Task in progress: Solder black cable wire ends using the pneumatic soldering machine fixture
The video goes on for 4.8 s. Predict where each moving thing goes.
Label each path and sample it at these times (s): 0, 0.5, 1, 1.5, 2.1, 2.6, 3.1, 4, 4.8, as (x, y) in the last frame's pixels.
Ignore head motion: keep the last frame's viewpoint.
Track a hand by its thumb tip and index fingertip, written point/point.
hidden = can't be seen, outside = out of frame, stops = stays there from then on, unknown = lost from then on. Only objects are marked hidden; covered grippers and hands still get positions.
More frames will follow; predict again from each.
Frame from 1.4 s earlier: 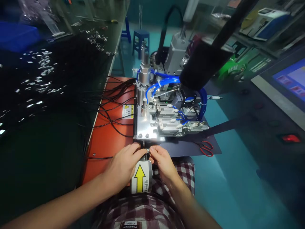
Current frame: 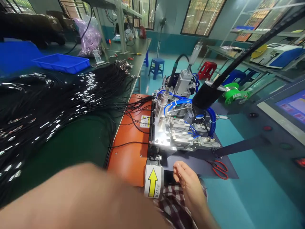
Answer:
black cable: hidden hidden hidden (143, 167) (151, 166) (164, 168) (162, 165) (161, 165) (163, 168)
right hand: (176, 163)/(175, 171) (180, 171)/(178, 179) (173, 172)/(173, 183) (163, 175)/(161, 170) (171, 170)/(172, 171) (171, 168)/(173, 171) (170, 166)/(170, 169) (175, 166)/(175, 167) (177, 168)/(176, 173)

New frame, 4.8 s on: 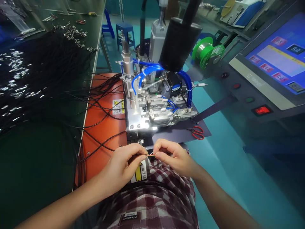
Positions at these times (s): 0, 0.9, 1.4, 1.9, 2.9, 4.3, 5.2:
left hand: (145, 156)/(147, 159) (145, 154)/(147, 158) (147, 152)/(144, 157) (146, 152)/(144, 157) (140, 160)/(140, 164) (143, 149)/(143, 152) (146, 152)/(143, 157)
right hand: (156, 152)/(156, 157) (152, 154)/(153, 155) (150, 150)/(151, 153) (150, 152)/(151, 154) (156, 154)/(155, 158) (143, 154)/(144, 161) (147, 150)/(146, 152)

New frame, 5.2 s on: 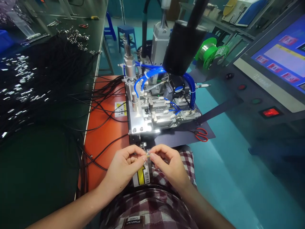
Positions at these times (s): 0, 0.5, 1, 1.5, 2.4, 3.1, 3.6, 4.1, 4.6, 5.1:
black cable: (142, 156) (143, 155) (142, 146) stops
left hand: (150, 156)/(147, 161) (148, 155)/(146, 161) (138, 148)/(145, 145) (136, 150)/(144, 144) (136, 150)/(143, 144) (137, 150)/(144, 145) (138, 149)/(143, 145) (137, 148)/(143, 144) stops
right hand: (150, 154)/(149, 156) (150, 153)/(151, 159) (149, 142)/(151, 146) (147, 140)/(149, 145) (148, 141)/(149, 145) (147, 141)/(149, 146) (147, 141)/(149, 146) (148, 145)/(149, 149) (149, 144)/(150, 148) (147, 140)/(147, 145)

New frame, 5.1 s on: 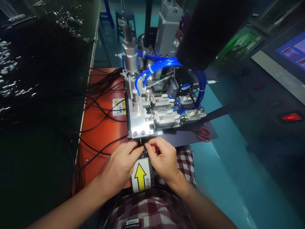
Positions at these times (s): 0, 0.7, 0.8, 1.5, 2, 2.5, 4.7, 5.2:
black cable: (142, 148) (142, 148) (142, 148) (142, 148) (142, 148) (143, 147) (107, 137) (107, 137)
black cable: hidden hidden hidden hidden hidden hidden (114, 174) (146, 186)
right hand: (148, 144)/(148, 148) (147, 143)/(149, 149) (147, 143)/(149, 149) (147, 141)/(149, 148) (147, 141)/(149, 148) (149, 143)/(149, 149) (163, 162)/(161, 161) (152, 183)/(152, 179)

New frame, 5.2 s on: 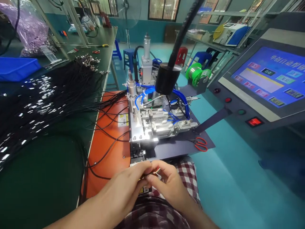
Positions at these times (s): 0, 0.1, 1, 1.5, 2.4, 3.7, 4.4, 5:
black cable: (143, 177) (144, 174) (144, 167) (144, 164) (144, 165) (143, 163) (143, 163) (144, 166)
left hand: (143, 182)/(152, 167) (147, 178)/(157, 167) (147, 167)/(151, 154) (146, 165)/(149, 156) (151, 161)/(148, 166) (149, 162)/(148, 164) (149, 162)/(147, 164) (150, 166)/(147, 169)
right hand: (148, 177)/(148, 174) (152, 176)/(152, 171) (151, 162)/(150, 164) (161, 152)/(154, 159) (148, 168)/(150, 173) (153, 161)/(152, 164) (154, 169)/(150, 166) (150, 165)/(153, 171)

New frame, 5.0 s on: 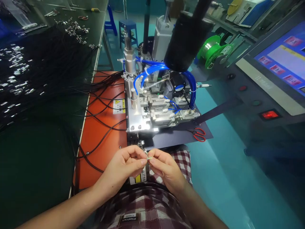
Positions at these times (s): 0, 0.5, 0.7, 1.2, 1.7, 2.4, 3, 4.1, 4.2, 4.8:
black cable: (142, 158) (143, 161) (143, 158) (144, 160) (145, 160) (144, 158) (143, 156) (139, 149) (139, 148) (140, 143)
left hand: (148, 159)/(145, 161) (149, 162)/(147, 164) (148, 156)/(146, 158) (151, 160)/(151, 162) (151, 162)/(149, 166) (150, 159)/(147, 163) (147, 157)/(145, 163) (141, 149)/(143, 154) (140, 148)/(143, 152) (132, 147)/(143, 142)
right hand: (149, 157)/(151, 162) (150, 158)/(153, 162) (151, 158)/(151, 164) (156, 157)/(156, 162) (152, 156)/(154, 161) (151, 157)/(152, 162) (148, 156)/(146, 156) (144, 146)/(145, 152) (143, 145)/(145, 150) (145, 139)/(147, 144)

